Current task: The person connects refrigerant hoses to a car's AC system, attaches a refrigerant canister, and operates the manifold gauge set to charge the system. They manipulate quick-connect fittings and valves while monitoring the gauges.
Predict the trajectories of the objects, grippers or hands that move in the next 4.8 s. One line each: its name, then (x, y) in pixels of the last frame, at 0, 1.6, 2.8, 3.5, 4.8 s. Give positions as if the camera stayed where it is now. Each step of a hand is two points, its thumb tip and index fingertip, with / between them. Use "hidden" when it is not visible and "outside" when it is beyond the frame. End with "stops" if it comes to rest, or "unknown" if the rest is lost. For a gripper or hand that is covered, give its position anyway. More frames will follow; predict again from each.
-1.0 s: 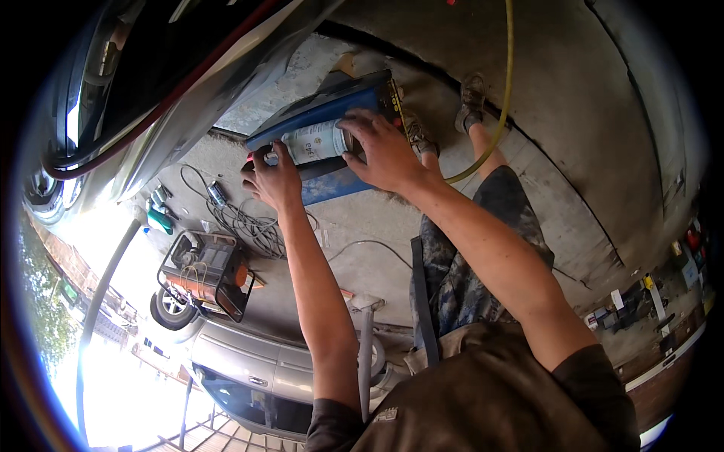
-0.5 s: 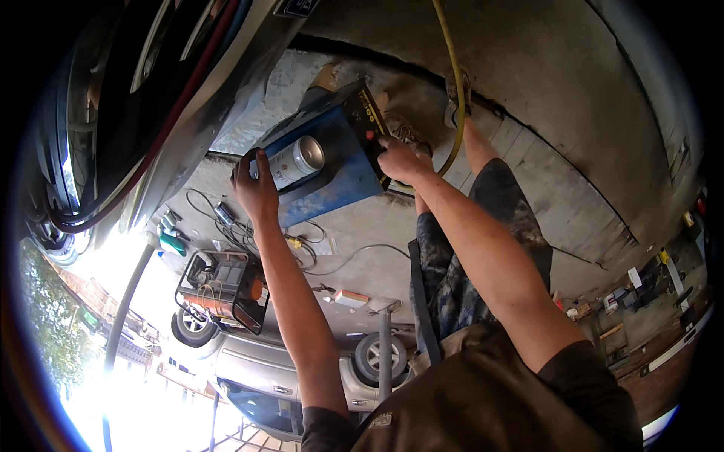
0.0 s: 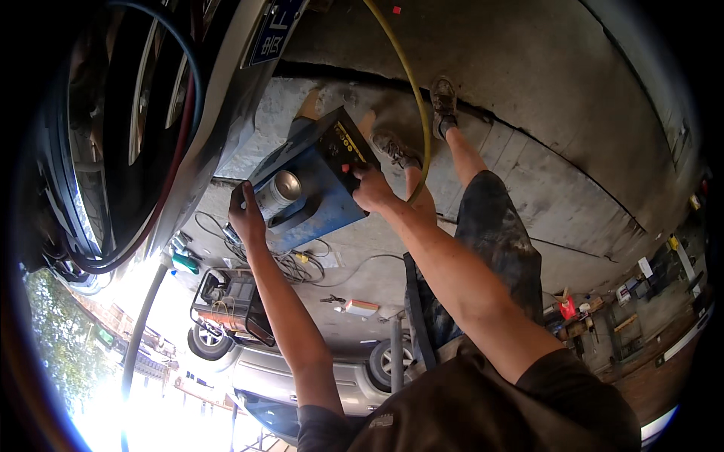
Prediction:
refrigerant can with red tap: (275, 194) (282, 179) hidden hidden hidden
left hand: (246, 184)/(246, 183) (299, 165)/(281, 156) unknown
right hand: (357, 191)/(351, 171) (525, 182)/(517, 178) unknown

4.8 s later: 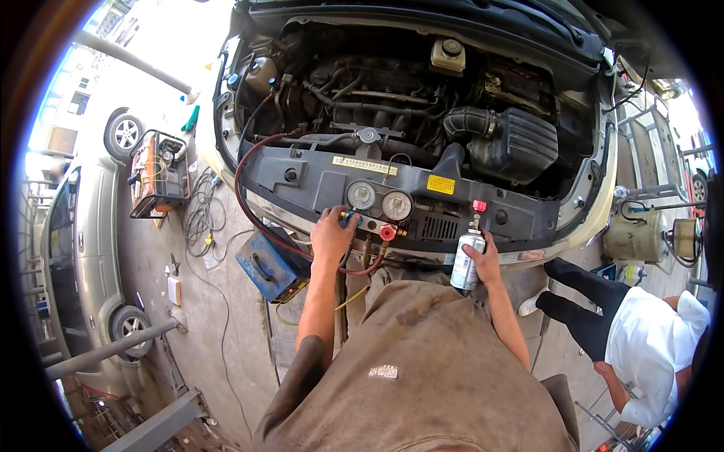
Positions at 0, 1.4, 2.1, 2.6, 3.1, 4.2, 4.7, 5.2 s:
refrigerant can with red tap: (467, 260) (468, 261) (465, 253) (472, 262) (471, 257) (464, 252) (470, 239) (453, 222)
left hand: (356, 217)/(344, 211) (392, 228)/(377, 223) (298, 187)/(287, 183) (319, 129)/(311, 126) (319, 132)/(314, 126) (282, 87)/(284, 83) (268, 83)/(276, 72) (300, 241)/(299, 222)
right hand: (464, 248)/(478, 229) (466, 248)/(477, 229) (462, 240)/(477, 226) (469, 246)/(493, 239) (471, 239)/(498, 240) (466, 233)/(492, 240) (482, 220)/(499, 236) (506, 241)/(504, 241)

